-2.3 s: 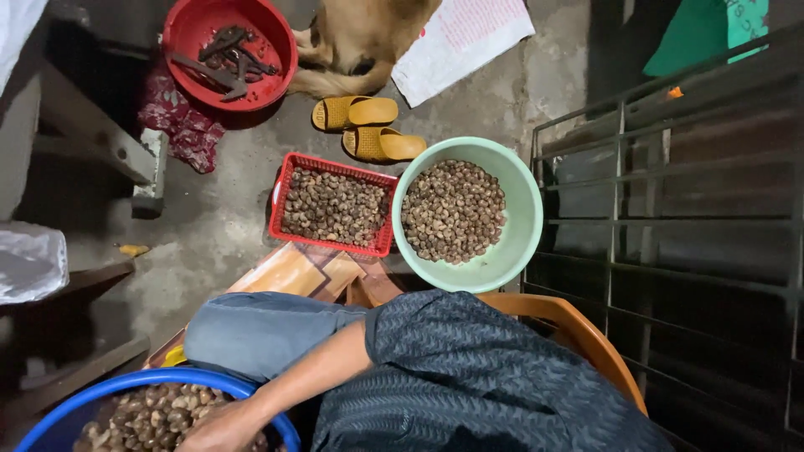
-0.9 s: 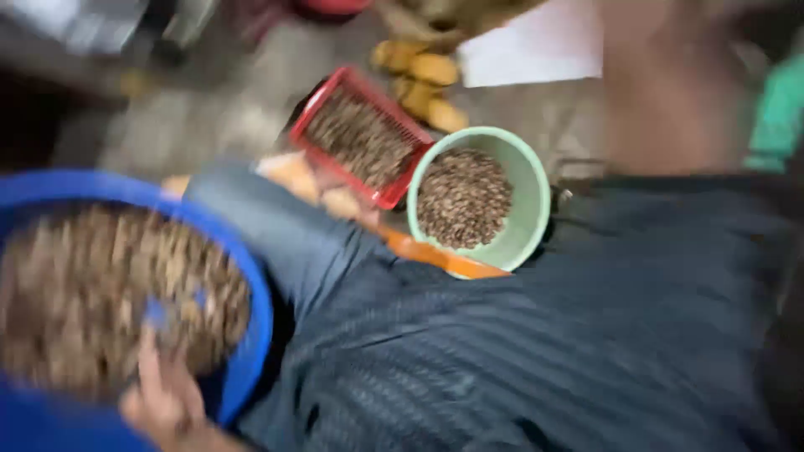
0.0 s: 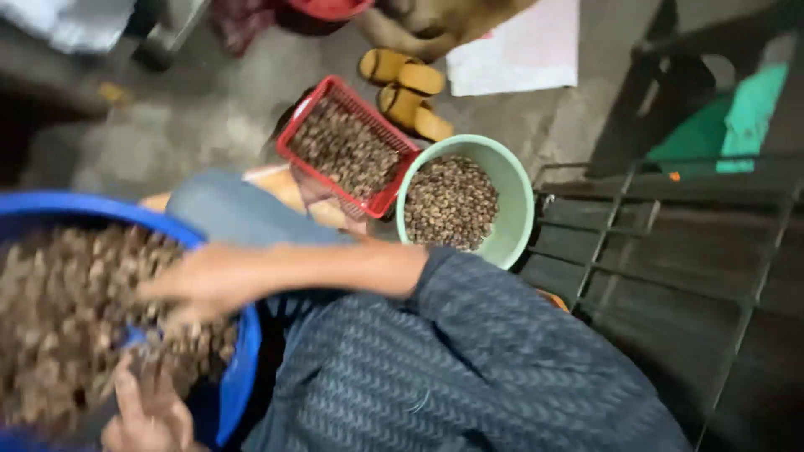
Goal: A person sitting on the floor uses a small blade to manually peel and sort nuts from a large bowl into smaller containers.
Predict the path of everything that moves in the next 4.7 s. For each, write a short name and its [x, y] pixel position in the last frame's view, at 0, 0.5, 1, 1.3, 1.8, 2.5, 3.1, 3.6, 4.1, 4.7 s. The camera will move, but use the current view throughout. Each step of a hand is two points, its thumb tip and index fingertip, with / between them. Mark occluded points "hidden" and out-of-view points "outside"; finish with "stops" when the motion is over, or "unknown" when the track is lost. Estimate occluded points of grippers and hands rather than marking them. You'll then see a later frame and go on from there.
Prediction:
small dark metal blade: hidden hidden hidden [168, 410] [155, 411] [140, 427] [143, 427] [145, 425] [138, 435] [138, 421]
brown cashew nut: hidden hidden hidden hidden [170, 359] [153, 373] [146, 368] [164, 365] [166, 346] hidden
right hand: [175, 324]/[140, 302] [182, 347]/[165, 343] [185, 376]/[165, 368] [203, 370]/[184, 347] [189, 368]/[149, 355] [164, 370]/[146, 348] [167, 366]/[155, 360] [182, 351]/[162, 343] [174, 353]/[149, 340] [370, 152]/[365, 144]

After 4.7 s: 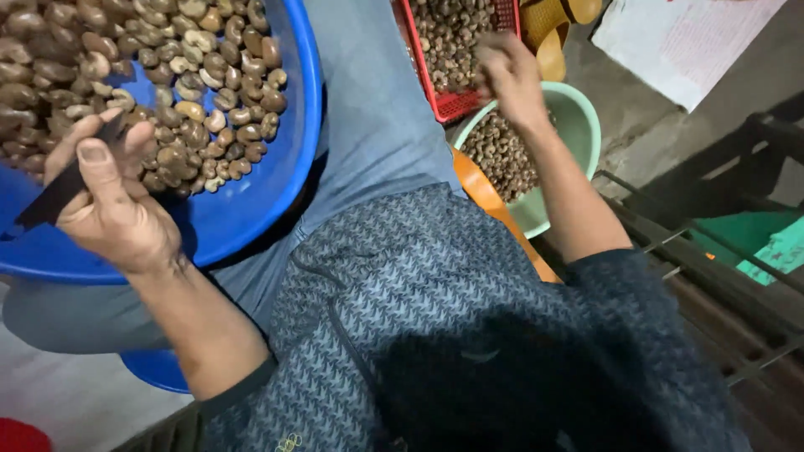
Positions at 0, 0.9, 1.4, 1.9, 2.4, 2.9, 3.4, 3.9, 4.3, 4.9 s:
small dark metal blade: [69, 182] [30, 193] [40, 172] [82, 195] [79, 200] [75, 203] [71, 204] [93, 195] [104, 191] [92, 195]
brown cashew nut: hidden hidden hidden [121, 124] [128, 132] [125, 140] [127, 139] [134, 140] [141, 141] [136, 145]
left hand: [90, 148]/[87, 126] [54, 161]/[46, 132] [67, 150]/[61, 122] [117, 165]/[102, 142] [116, 174]/[100, 150] [108, 175]/[93, 150] [108, 176]/[97, 149] [135, 167]/[125, 147] [136, 166]/[132, 143] [127, 162]/[111, 141]
right hand: [482, 62]/[476, 51] [238, 69]/[166, 48] [171, 50]/[130, 6] [151, 127]/[142, 113] [156, 130]/[146, 107] [147, 147]/[127, 108] [157, 151]/[137, 105] [149, 163]/[129, 115] [158, 157]/[128, 121] [151, 166]/[132, 122]

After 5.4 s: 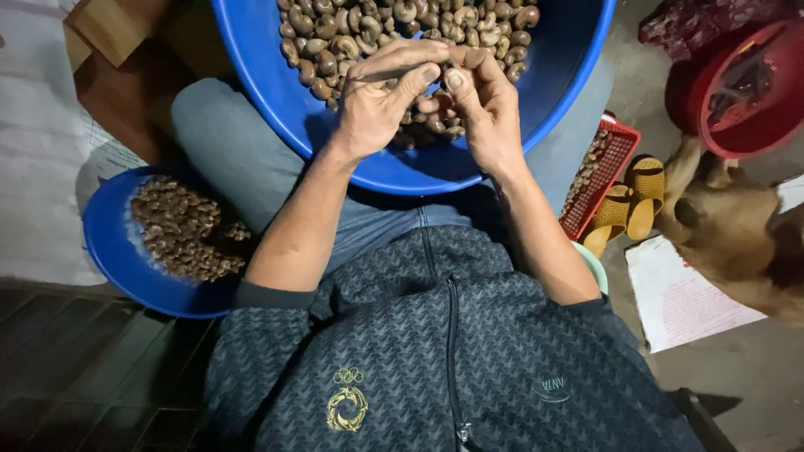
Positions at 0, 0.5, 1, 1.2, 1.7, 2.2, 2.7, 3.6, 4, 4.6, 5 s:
small dark metal blade: [386, 74] [382, 78] [360, 61] [347, 50] [325, 38] [345, 43] [384, 86] [376, 84] [374, 85] [378, 88] [382, 94]
brown cashew nut: [446, 69] [633, 136] hidden hidden hidden hidden hidden hidden hidden hidden hidden
brown cashew nut: hidden hidden hidden hidden hidden [422, 27] [443, 78] [431, 90] [436, 88] stops
left hand: [438, 76]/[445, 55] [438, 71]/[444, 55] [394, 50]/[397, 32] [387, 40]/[392, 22] [365, 31]/[370, 11] [383, 41]/[391, 19] [420, 95]/[434, 76] [421, 91]/[431, 75] [418, 88]/[430, 68] [422, 96]/[431, 73] [427, 97]/[436, 76]
right hand: [452, 76]/[446, 53] [634, 148]/[623, 137] [583, 266]/[593, 267] [616, 226]/[630, 218] [438, 30]/outside [438, 28]/[432, 17] [450, 93]/[448, 58] [432, 106]/[442, 68] [439, 102]/[446, 60] [457, 93]/[443, 61] [447, 97]/[440, 65]

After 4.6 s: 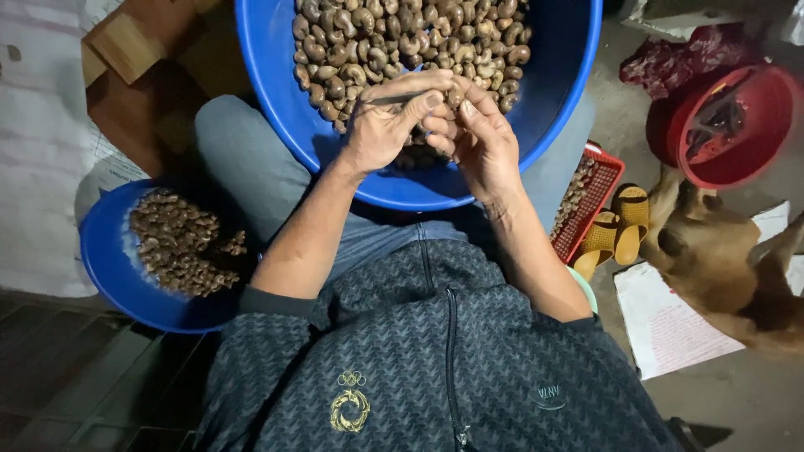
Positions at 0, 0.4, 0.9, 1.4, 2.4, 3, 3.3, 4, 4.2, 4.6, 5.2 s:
small dark metal blade: [398, 99] [402, 104] [398, 104] [398, 104] [400, 106] [394, 87] [372, 74] [368, 70] [374, 70] [391, 105] [404, 121]
left hand: [439, 107]/[447, 87] [443, 108]/[452, 89] [442, 108]/[449, 86] [443, 110]/[452, 89] [443, 108]/[451, 93] [432, 85]/[437, 69] [410, 74]/[416, 59] [402, 70]/[409, 53] [405, 74]/[409, 57] [431, 108]/[445, 92] [445, 125]/[454, 109]
right hand: [469, 107]/[455, 79] [460, 109]/[452, 82] [469, 109]/[447, 92] [474, 103]/[448, 92] [476, 120]/[464, 102] [576, 281]/[573, 285] [597, 260]/[609, 251] [453, 75]/[447, 57] [450, 72]/[455, 56] [466, 118]/[465, 89] [450, 128]/[461, 98]

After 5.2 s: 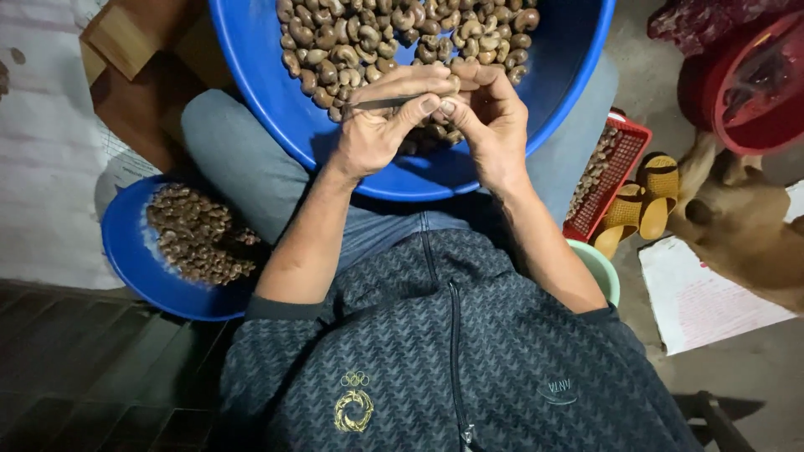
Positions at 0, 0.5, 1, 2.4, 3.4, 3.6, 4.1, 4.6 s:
small dark metal blade: [389, 102] [389, 104] [384, 101] [386, 99] [391, 103] [387, 97] [387, 77] [353, 64]
brown cashew nut: [450, 87] [452, 90] [449, 94] [453, 89] [453, 96] [510, 88] hidden hidden
left hand: [436, 104]/[445, 85] [439, 108]/[449, 89] [432, 103]/[443, 84] [432, 100]/[441, 79] [439, 105]/[449, 85] [436, 98]/[444, 83] [420, 73]/[427, 49] [401, 57]/[410, 38]
right hand: [444, 106]/[456, 71] [434, 105]/[459, 79] [429, 106]/[458, 85] [440, 99]/[446, 88] [458, 106]/[444, 83] [510, 111]/[511, 73] [614, 250]/[614, 245] [641, 152]/[658, 125]

